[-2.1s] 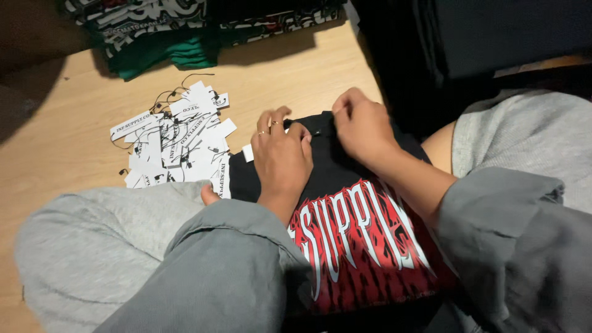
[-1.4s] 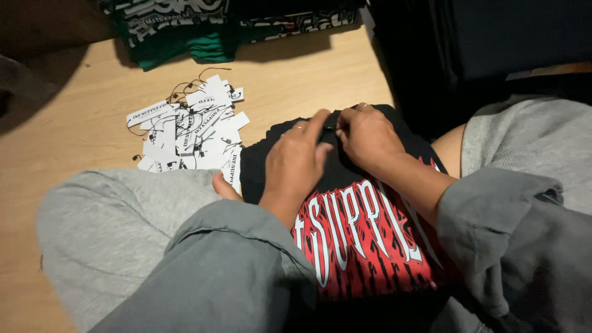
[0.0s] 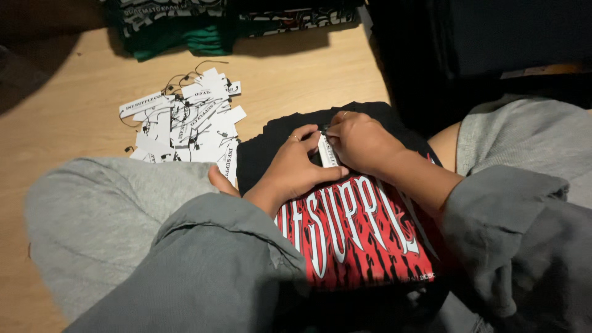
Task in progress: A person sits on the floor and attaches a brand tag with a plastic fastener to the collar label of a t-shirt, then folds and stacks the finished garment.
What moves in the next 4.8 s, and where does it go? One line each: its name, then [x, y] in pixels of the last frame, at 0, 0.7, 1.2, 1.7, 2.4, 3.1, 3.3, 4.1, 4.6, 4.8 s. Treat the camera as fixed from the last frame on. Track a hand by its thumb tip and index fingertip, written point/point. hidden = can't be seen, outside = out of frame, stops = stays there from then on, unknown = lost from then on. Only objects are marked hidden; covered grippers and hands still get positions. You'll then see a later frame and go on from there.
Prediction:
black t-shirt with red and white lettering: [353, 203] [346, 205] [349, 206] [344, 205] [342, 206] [345, 205] [346, 203] [340, 205] stops
white brand tag: [327, 154] [303, 132] [316, 139] [312, 141] [314, 141] [314, 137] [312, 136] [309, 138] [308, 137] [305, 133]
left hand: [346, 174]/[320, 137] [306, 125]/[315, 130] [325, 138]/[331, 138] [318, 139]/[327, 139] [321, 142]/[324, 134] [312, 133]/[322, 133] [309, 131]/[320, 134] [308, 133]/[319, 135] [307, 129]/[319, 133] [309, 141]/[313, 136]
right hand: [335, 139]/[331, 140] [338, 128]/[335, 128] [336, 156]/[347, 140] [314, 159]/[331, 154] [314, 162]/[323, 149] [336, 144]/[345, 123] [351, 141]/[352, 130] [315, 160]/[335, 159] [309, 157]/[333, 154] [319, 149]/[327, 137]

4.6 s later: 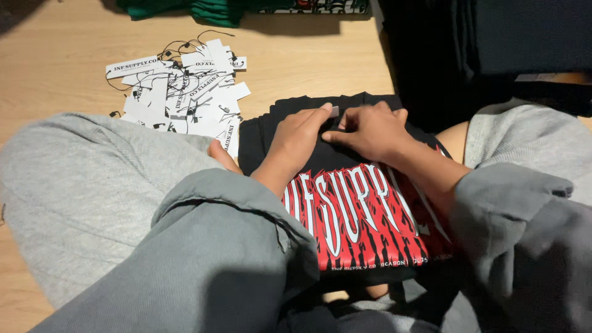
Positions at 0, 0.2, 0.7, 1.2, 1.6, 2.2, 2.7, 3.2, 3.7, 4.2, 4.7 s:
black t-shirt with red and white lettering: [350, 189] [349, 189] [349, 189] [351, 188] [350, 184] [349, 181] [346, 181] [347, 181] [352, 177] stops
white brand tag: [333, 112] [330, 108] [335, 114] [331, 136] [328, 131] stops
left hand: [329, 105]/[335, 114] [329, 118]/[328, 116] [332, 106]/[334, 117] [331, 145]/[333, 130] [281, 125]/[272, 121] [274, 123]/[261, 124] [280, 119]/[269, 122] [274, 121]/[268, 124] [276, 122]/[258, 118] [276, 119]/[257, 113] [274, 121]/[264, 112]
right hand: [324, 137]/[345, 137] [333, 130]/[341, 120] [335, 138]/[341, 134] [364, 114]/[371, 113] [373, 121]/[397, 108] [385, 121]/[411, 107] [384, 121]/[399, 105] [390, 125]/[387, 102] [384, 113]/[416, 82] [382, 98]/[385, 82] [387, 106]/[401, 90]

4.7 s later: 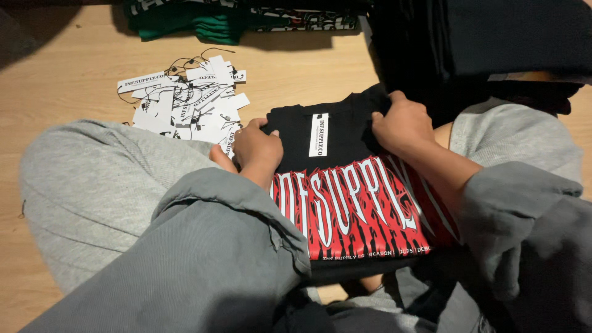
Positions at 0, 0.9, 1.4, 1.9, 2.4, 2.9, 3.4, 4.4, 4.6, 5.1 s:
black t-shirt with red and white lettering: [347, 180] [340, 181] [336, 174] [337, 165] [336, 170] [339, 171] [334, 167] [348, 105] [410, 50] [514, 0]
white brand tag: [319, 135] [315, 122] [296, 131] [306, 120] [308, 122] [306, 123] [305, 118] [331, 13] outside outside
left hand: [272, 131]/[262, 123] [268, 110]/[264, 109] [270, 130]/[254, 135] [286, 139]/[261, 133] [281, 131]/[264, 123] [292, 151]/[261, 138] [270, 125]/[258, 134] [283, 26]/[277, 32] outside outside
right hand: [378, 114]/[391, 99] [369, 121]/[394, 105] [365, 124]/[388, 124] [375, 111]/[399, 88] [382, 131]/[364, 123] [378, 134]/[367, 125] [379, 129]/[367, 121] [432, 61]/[407, 27] outside outside

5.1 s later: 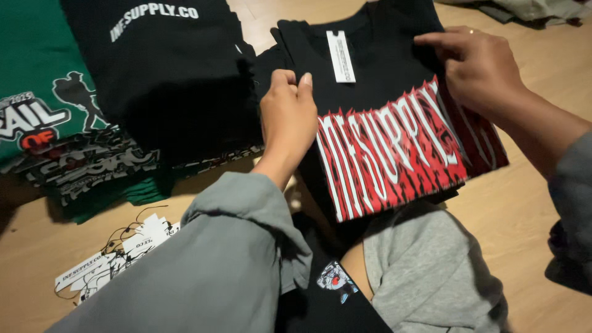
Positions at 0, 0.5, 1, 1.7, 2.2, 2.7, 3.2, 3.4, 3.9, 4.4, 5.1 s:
white brand tag: [340, 56] [339, 63] [339, 75] [339, 75] [339, 75] [339, 75] [339, 75] [339, 75] [339, 75] [339, 75] hidden
white brand tag: hidden hidden hidden hidden hidden [227, 274] [256, 291] [246, 292] [205, 266] [194, 279] [177, 298]
black t-shirt with small cartoon print: hidden hidden [298, 300] [284, 325] [278, 321] stops
left hand: [305, 76]/[298, 83] [317, 108]/[305, 107] [259, 235]/[246, 237] [230, 278]/[236, 274] [165, 282]/[155, 278] [220, 254]/[221, 246] [253, 268]/[260, 259] [238, 260]/[247, 261] [206, 253]/[213, 260] [195, 272]/[170, 264] [252, 275]/[249, 274]
right hand: [462, 63]/[420, 40] [435, 74]/[431, 67] [328, 149]/[308, 138] [265, 303]/[260, 278] [261, 303]/[258, 278] [256, 278]/[246, 256] [259, 282]/[253, 267] [261, 274]/[259, 271] [263, 266]/[263, 266] stops

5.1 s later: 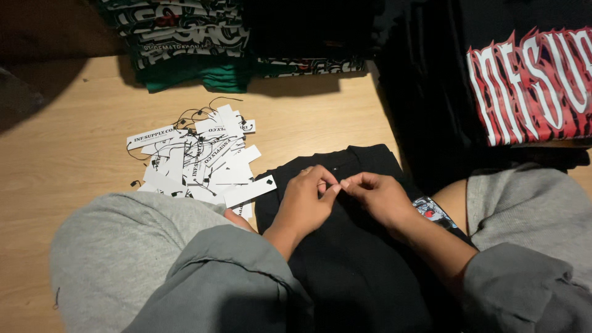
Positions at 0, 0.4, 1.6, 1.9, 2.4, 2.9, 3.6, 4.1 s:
left hand: [336, 189]/[332, 187] [304, 176]/[304, 178] [312, 160]/[310, 161] [326, 167]/[325, 167] [329, 176]/[329, 176] stops
right hand: [344, 188]/[343, 188] [323, 199]/[316, 174] [338, 161]/[334, 160] [340, 176]/[339, 173] [338, 187]/[340, 182] stops

